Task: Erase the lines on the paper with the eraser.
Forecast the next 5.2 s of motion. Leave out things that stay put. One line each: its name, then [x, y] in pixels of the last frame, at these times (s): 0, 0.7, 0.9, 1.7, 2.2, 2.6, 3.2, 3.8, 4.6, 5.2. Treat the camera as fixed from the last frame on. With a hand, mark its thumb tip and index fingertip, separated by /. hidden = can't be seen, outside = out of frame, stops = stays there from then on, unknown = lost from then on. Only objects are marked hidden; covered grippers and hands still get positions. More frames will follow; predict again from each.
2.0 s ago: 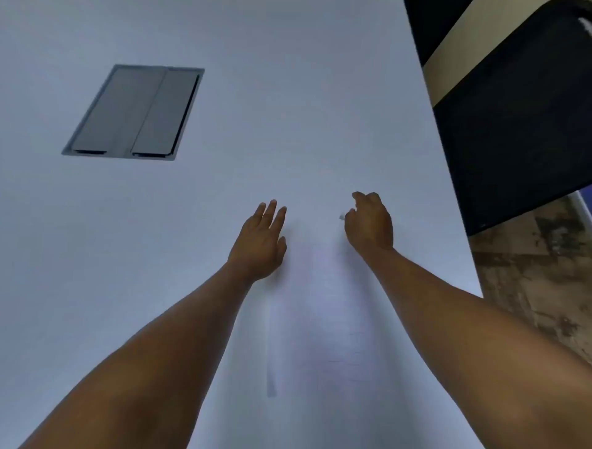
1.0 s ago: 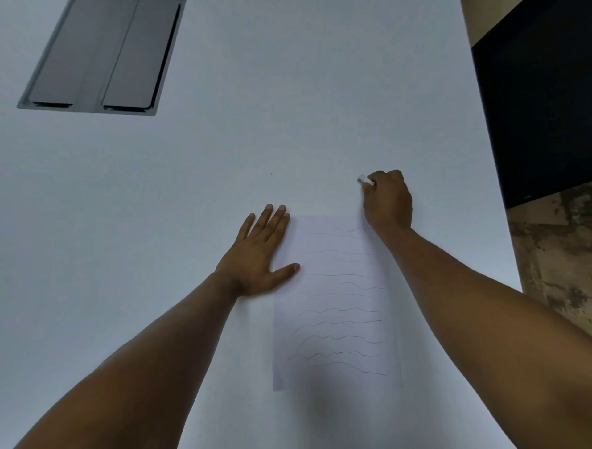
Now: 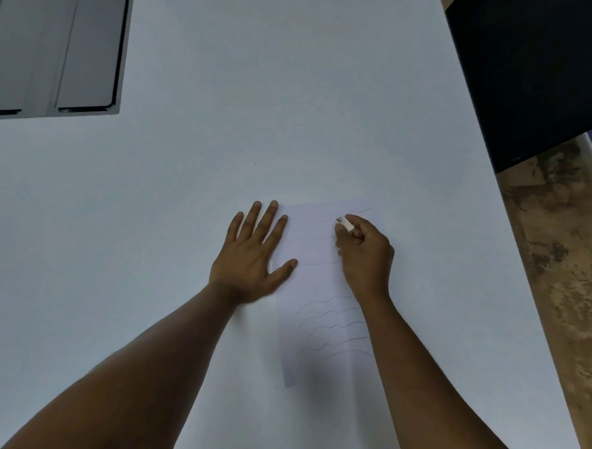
small white eraser: [345, 223] [332, 219] [356, 212] [347, 211] [349, 213] [343, 215] [371, 211] [374, 209] [366, 209] [339, 217]
left hand: [291, 257]/[281, 213] [293, 257]/[284, 214] [292, 257]/[283, 214] [291, 256]/[281, 214] [300, 250]/[287, 203] [323, 250]/[318, 202] stops
right hand: [341, 225]/[344, 218] [335, 218]/[336, 219] [359, 212]/[356, 218] [346, 211]/[344, 214] [347, 215]/[345, 207] [340, 215]/[341, 209] [371, 213]/[369, 221] [377, 212]/[374, 217] [369, 209]/[369, 222] [343, 219]/[342, 220]

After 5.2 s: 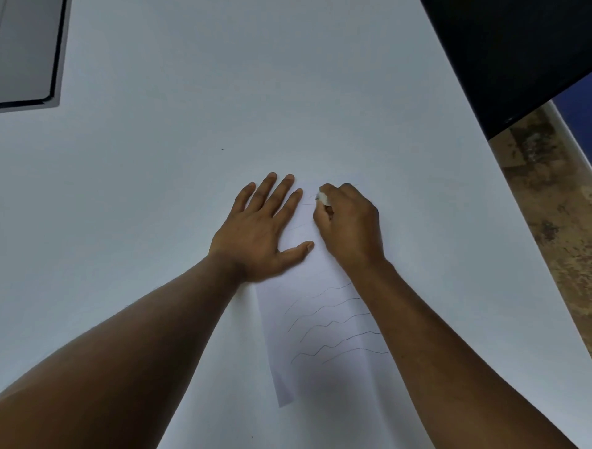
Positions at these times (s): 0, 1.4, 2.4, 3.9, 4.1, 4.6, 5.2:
small white eraser: [323, 198] [327, 190] [353, 187] [355, 184] [356, 184] [363, 181] [350, 188]
right hand: [327, 200]/[327, 203] [331, 187]/[331, 194] [355, 185]/[354, 192] [360, 185]/[358, 195] [358, 185]/[356, 196] [364, 183]/[363, 196] [351, 190]/[348, 191]

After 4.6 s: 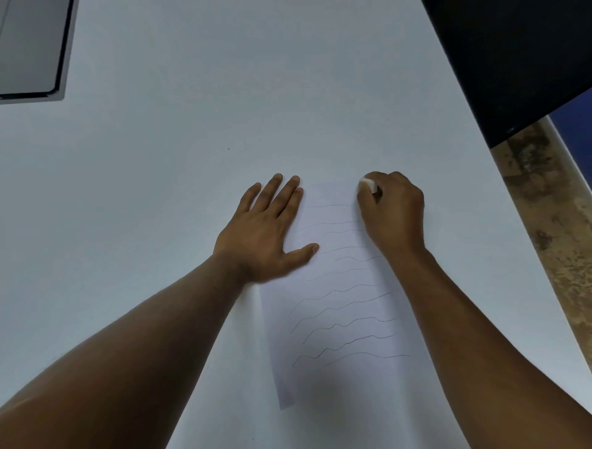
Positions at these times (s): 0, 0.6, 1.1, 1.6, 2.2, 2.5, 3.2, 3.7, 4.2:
small white eraser: [369, 185] [356, 191] [352, 186] [360, 185] [370, 186] [354, 216] [351, 211] [259, 218] [262, 212]
left hand: [314, 239]/[297, 184] [314, 239]/[297, 183] [313, 239]/[296, 183] [314, 239]/[295, 183] [314, 239]/[296, 183] [312, 238]/[296, 183] [264, 252]/[253, 202] stops
right hand: [370, 187]/[369, 199] [357, 193]/[353, 194] [357, 183]/[355, 190] [366, 182]/[365, 194] [371, 189]/[368, 206] [348, 212]/[345, 209] [347, 211]/[344, 205] [256, 216]/[258, 209] [260, 209]/[263, 206]

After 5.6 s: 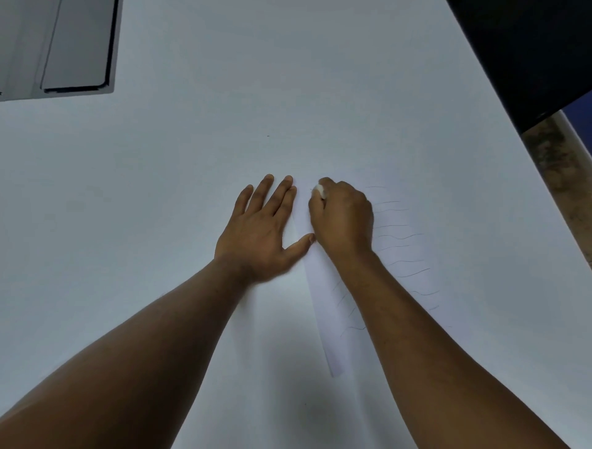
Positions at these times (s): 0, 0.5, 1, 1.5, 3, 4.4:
small white eraser: [319, 191] [342, 192] [345, 188] [381, 185] [370, 186] [424, 184]
left hand: [309, 231]/[290, 184] [308, 230]/[290, 183] [337, 223]/[317, 175] [337, 224]/[315, 175] [336, 223]/[315, 176] [378, 191]/[388, 183]
right hand: [323, 185]/[324, 196] [345, 189]/[345, 203] [346, 183]/[345, 179] [386, 187]/[383, 199] [374, 186]/[371, 191] [430, 187]/[417, 182]

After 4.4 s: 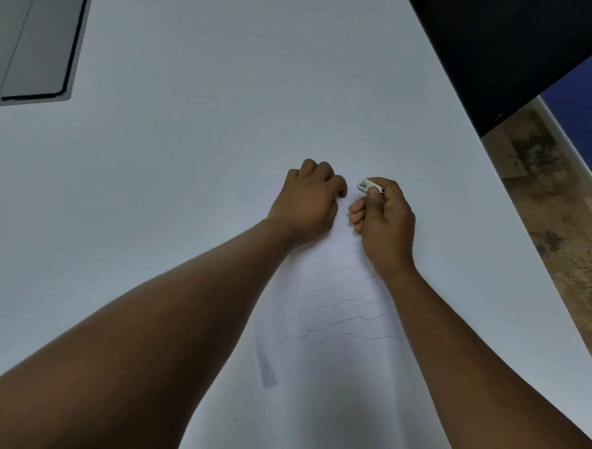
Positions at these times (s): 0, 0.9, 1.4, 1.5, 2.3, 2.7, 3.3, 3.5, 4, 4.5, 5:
small white eraser: [370, 187] [299, 194] [325, 184] [325, 182] [282, 194] [332, 179] [275, 198] [327, 177] [322, 183] [339, 176] [351, 188]
left hand: [327, 194]/[340, 186] [272, 236]/[258, 199] [272, 235]/[257, 196] [272, 235]/[257, 197] [272, 236]/[255, 195] [272, 233]/[252, 190] [278, 236]/[252, 189] [277, 235]/[251, 187] [278, 236]/[259, 190] stops
right hand: [376, 190]/[363, 185] [294, 191]/[297, 193] [331, 181]/[333, 199] [331, 182]/[333, 198] [280, 191]/[283, 188] [334, 178]/[334, 188] [274, 193]/[276, 197] [328, 178]/[328, 185] [329, 183]/[323, 182] [350, 180]/[338, 176] [351, 189]/[344, 184]

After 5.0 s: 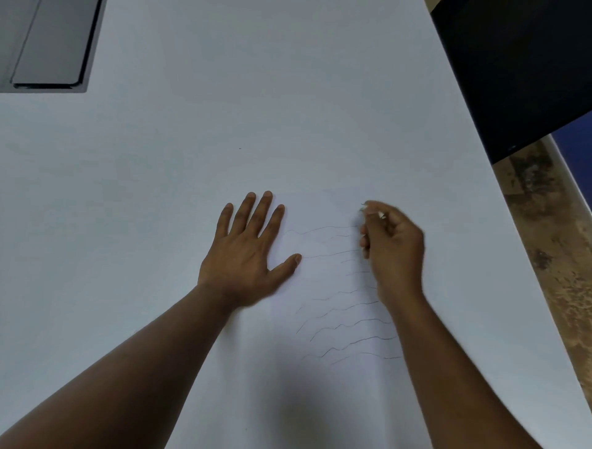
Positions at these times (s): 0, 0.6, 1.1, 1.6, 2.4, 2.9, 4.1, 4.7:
small white eraser: [371, 210] [285, 240] [289, 231] [292, 232] [298, 227] [316, 215] [348, 220] [322, 232]
left hand: [295, 251]/[279, 202] [292, 263]/[272, 202] [293, 263]/[275, 202] [293, 264]/[280, 204] [311, 267]/[290, 199] [312, 266]/[290, 199] [312, 263]/[296, 201] [310, 262]/[295, 201]
right hand: [370, 212]/[364, 206] [284, 236]/[284, 239] [288, 228]/[288, 228] [294, 229]/[292, 227] [295, 226]/[293, 219] [314, 216]/[311, 208] [355, 220]/[350, 222] [320, 226]/[323, 225]

